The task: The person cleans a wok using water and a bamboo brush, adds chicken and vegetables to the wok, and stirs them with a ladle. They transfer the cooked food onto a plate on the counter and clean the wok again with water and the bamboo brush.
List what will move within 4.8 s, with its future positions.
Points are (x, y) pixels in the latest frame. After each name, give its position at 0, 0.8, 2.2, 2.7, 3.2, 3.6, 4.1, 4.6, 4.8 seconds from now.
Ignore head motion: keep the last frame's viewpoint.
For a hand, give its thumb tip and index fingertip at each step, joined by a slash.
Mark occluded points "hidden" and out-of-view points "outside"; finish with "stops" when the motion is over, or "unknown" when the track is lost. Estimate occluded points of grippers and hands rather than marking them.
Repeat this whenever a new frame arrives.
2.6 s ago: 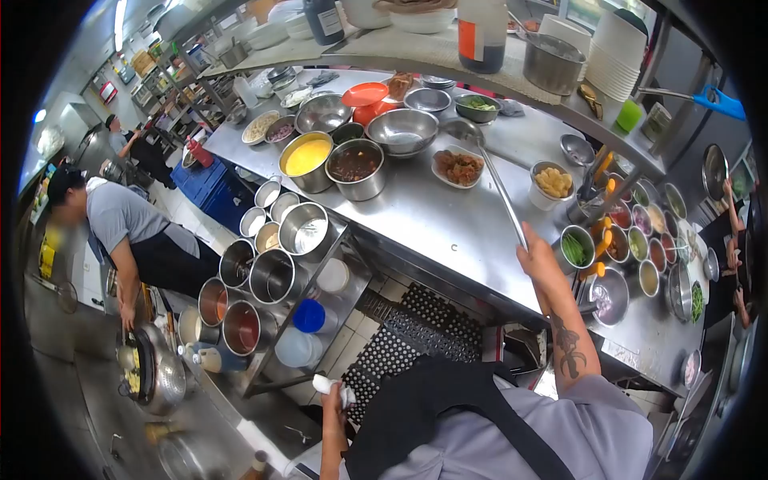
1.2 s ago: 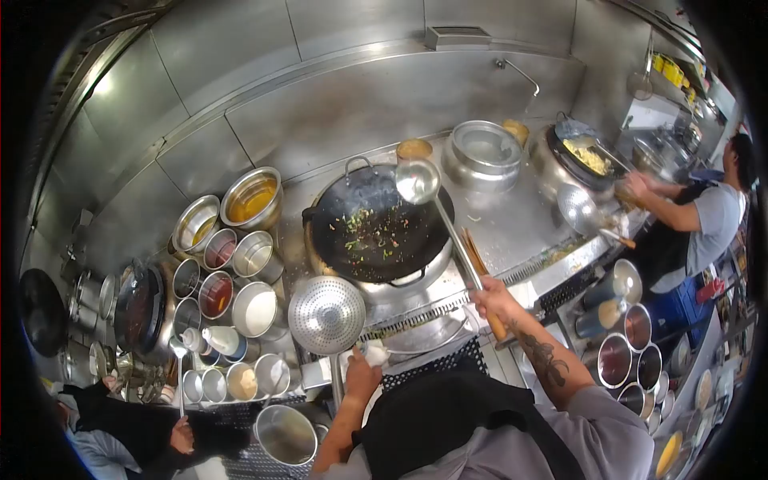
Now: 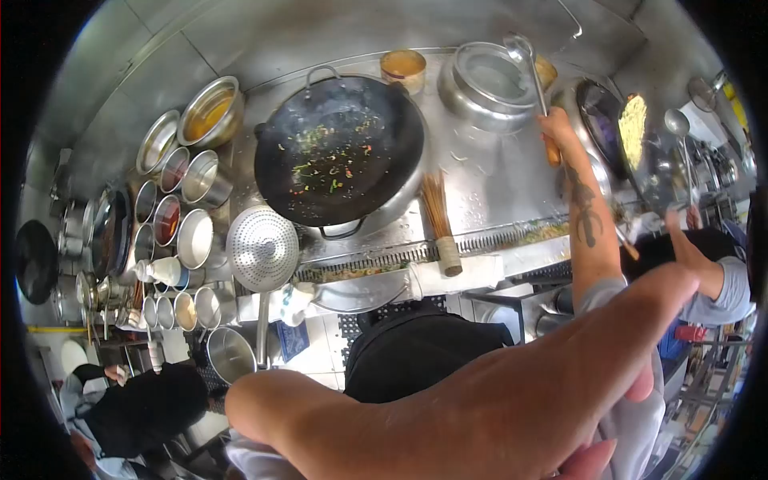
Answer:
metal ladle with wooden handle: (539, 94) (493, 135) (529, 104) (519, 92) (352, 182) (333, 128) (330, 200) (255, 231) (243, 212)
left hand: (635, 348)/(640, 292) outside (328, 395)/(322, 391) (346, 270)/(334, 247) (357, 236)/(350, 239) (354, 236)/(348, 238) (344, 222)/(344, 221) (269, 282)/(266, 267) (248, 270)/(245, 248)
right hand: (541, 117)/(544, 121) (547, 165)/(517, 159) (526, 118)/(526, 122) (551, 109)/(536, 108) (411, 185)/(393, 190) (364, 157)/(364, 154) (347, 229)/(350, 222) (436, 257)/(449, 241) (444, 240)/(452, 237)

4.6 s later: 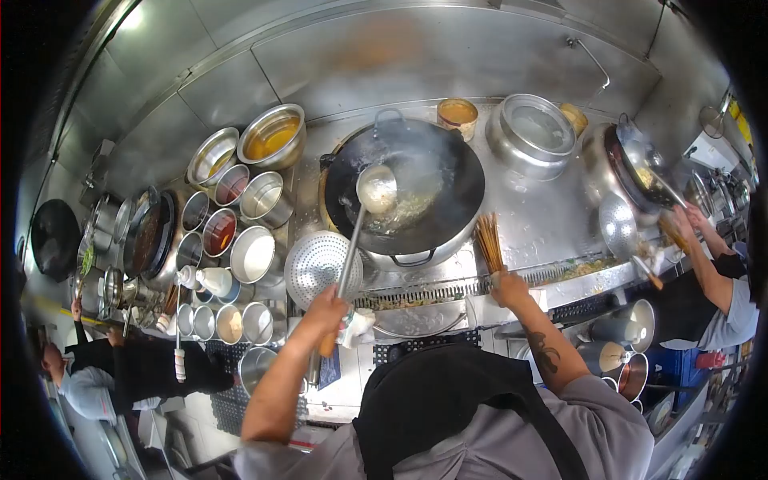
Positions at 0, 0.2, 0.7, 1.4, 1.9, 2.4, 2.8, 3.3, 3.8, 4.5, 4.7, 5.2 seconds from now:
metal ladle with wooden handle: (354, 245) (341, 227) (338, 249) (334, 239) (341, 246) (356, 257) (399, 208) (501, 254) (519, 254) stops
bamboo wok brush: (492, 254) (500, 252) (400, 186) (417, 195) (415, 211) (442, 201) (537, 116) (576, 187) (456, 195) (363, 194) (419, 221) (413, 148)
left hand: (343, 300)/(339, 286) (320, 287)/(318, 266) (300, 281)/(302, 273) (288, 272)/(290, 264) (293, 278)/(288, 274) (330, 322)/(320, 325) (378, 311)/(369, 295) (502, 301)/(496, 299) (452, 325)/(457, 323) (379, 442)/(374, 439) (376, 435)/(371, 429) (350, 426)/(350, 419)
right hand: (492, 288)/(503, 275) (499, 273)/(504, 272) (434, 216)/(435, 195) (432, 207)/(440, 192) (439, 205)/(441, 204) (462, 214)/(465, 202) (558, 161)/(564, 144) (585, 229)/(594, 215) (497, 220)/(491, 189) (379, 206)/(386, 203) (438, 228)/(448, 215) (423, 155)/(433, 150)

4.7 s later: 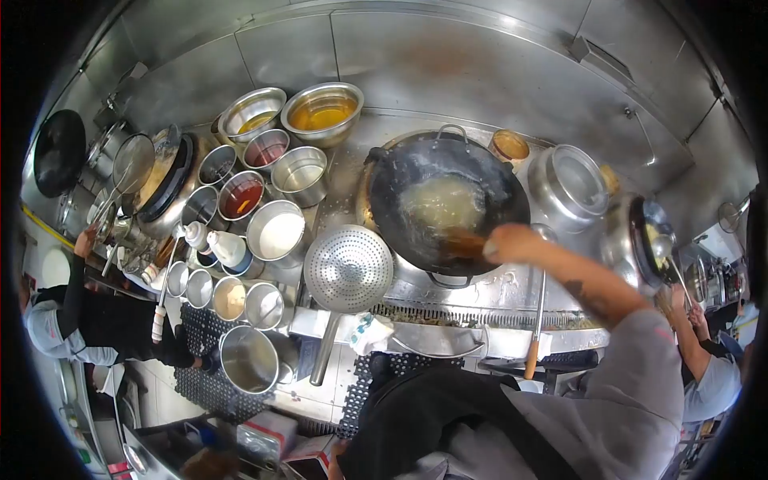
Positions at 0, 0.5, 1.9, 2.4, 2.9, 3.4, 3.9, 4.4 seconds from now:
bamboo wok brush: (470, 246) (475, 170) (426, 217) (477, 202) (503, 216) (445, 229) (509, 188) (424, 180)
left hand: (354, 441)/(349, 434) (335, 429)/(335, 422) (349, 438)/(345, 433) (336, 424)/(337, 420) (339, 428)/(342, 432) (348, 434)/(350, 438) (341, 422)/(347, 427) (348, 430)/(353, 433)
right hand: (492, 259)/(501, 248) (485, 181)/(495, 179) (444, 235)/(450, 229) (486, 209)/(493, 206) (520, 225)/(524, 221) (461, 230)/(464, 228) (516, 210)/(522, 207) (438, 194)/(446, 193)

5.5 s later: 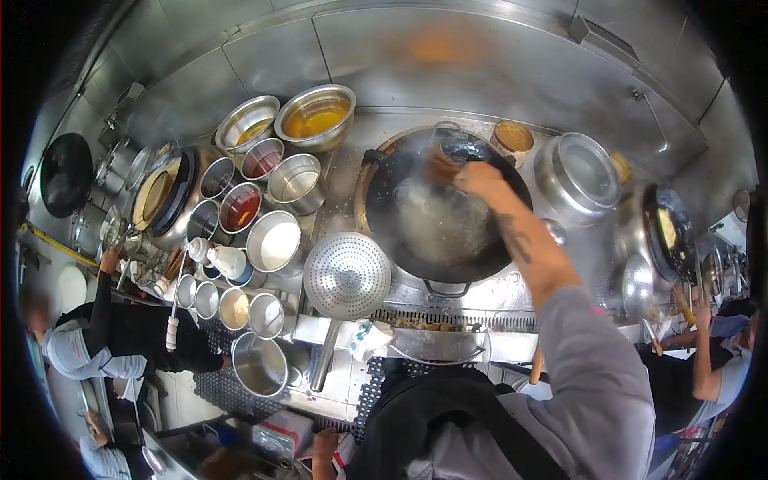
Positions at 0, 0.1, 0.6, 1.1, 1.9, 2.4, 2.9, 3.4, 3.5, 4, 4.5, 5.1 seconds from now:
black wok: (449, 205) (449, 205) (449, 205) (449, 205) (449, 205) (450, 206) (439, 224) (462, 214) (463, 210) (495, 198) (440, 218) (442, 207)
bamboo wok brush: (446, 169) (416, 192) (451, 233) (415, 201) (573, 339) (580, 308) (558, 276) (464, 269) (480, 235) (516, 219) (620, 164) (473, 142)
white cloth: (371, 341) (371, 341) (371, 341) (371, 341) (384, 319) (426, 286) (397, 299) (417, 288) (425, 279) (480, 265) (391, 284) (422, 285)
left hand: (337, 440)/(336, 438) (342, 436)/(343, 437) (347, 429)/(347, 427) (352, 387)/(349, 373) (398, 321)/(399, 315) (442, 284)/(441, 284) (415, 301)/(415, 300) (448, 303)/(441, 292) (456, 294)/(445, 274) (509, 291)/(491, 251) (409, 285)/(410, 282) (433, 281)/(428, 275)
right hand: (459, 184)/(466, 182) (434, 208)/(442, 204) (471, 246)/(476, 241) (429, 223)/(433, 216) (575, 348)/(570, 350) (580, 337)/(584, 329) (570, 310)/(568, 297) (474, 301)/(472, 282) (485, 261)/(479, 250) (522, 260)/(516, 237) (628, 205)/(637, 185) (474, 127)/(472, 136)

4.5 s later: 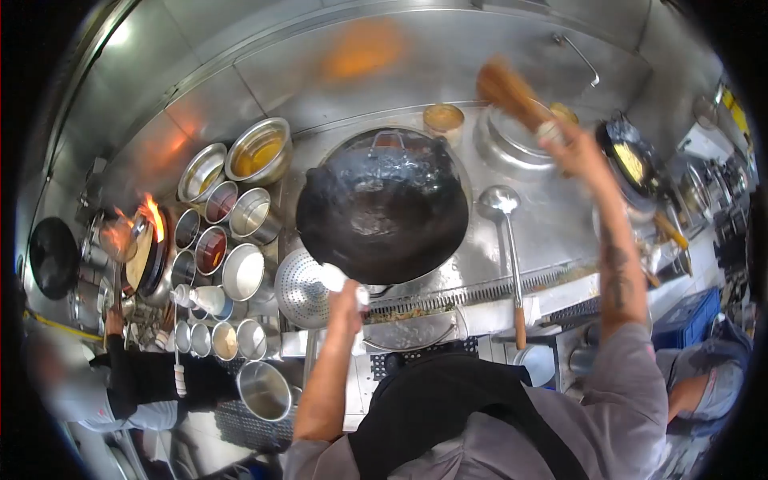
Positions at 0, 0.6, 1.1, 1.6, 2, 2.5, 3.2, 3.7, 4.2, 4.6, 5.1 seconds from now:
black wok: (382, 214) (383, 203) (386, 201) stops
bamboo wok brush: (523, 106) (379, 136) (323, 205) (317, 210) (352, 166) (318, 233) (409, 144) (426, 135) (445, 171) (482, 263) (484, 271)
white cloth: (343, 283) (373, 277) (368, 276) (371, 276) (373, 277) (372, 277) (372, 278) (372, 278) (373, 276) (374, 277) (337, 316)
left hand: (355, 279)/(356, 276) (381, 271)/(376, 267) (378, 272)/(373, 268) (378, 269)/(377, 268) (379, 268)/(380, 269) (377, 269)/(380, 269) (377, 268)/(380, 269) (377, 267)/(379, 269) (379, 266)/(384, 270) (382, 266)/(384, 269) (350, 323)/(337, 314)
right hand: (544, 141)/(551, 119) (387, 122)/(390, 130) (373, 210)/(378, 201) (370, 224)/(372, 214) (387, 179)/(397, 168) (368, 243)/(370, 225) (435, 167)/(438, 159) (461, 155)/(464, 150) (477, 201)/(483, 194) (493, 277)/(500, 264) (521, 321)/(528, 310)

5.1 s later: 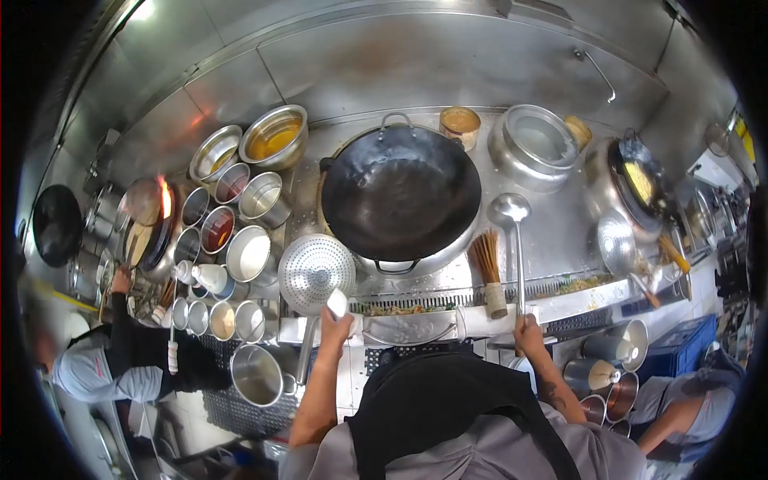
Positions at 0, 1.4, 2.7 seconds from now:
metal ladle with wooden handle: (520, 266) (275, 158) (456, 235)
white cloth: (338, 305) (347, 329) (347, 329)
left hand: (352, 312)/(339, 303) (324, 373)/(316, 350) (469, 374)/(469, 362)
right hand: (521, 327)/(528, 316) (285, 176)/(291, 178) (474, 287)/(478, 278)

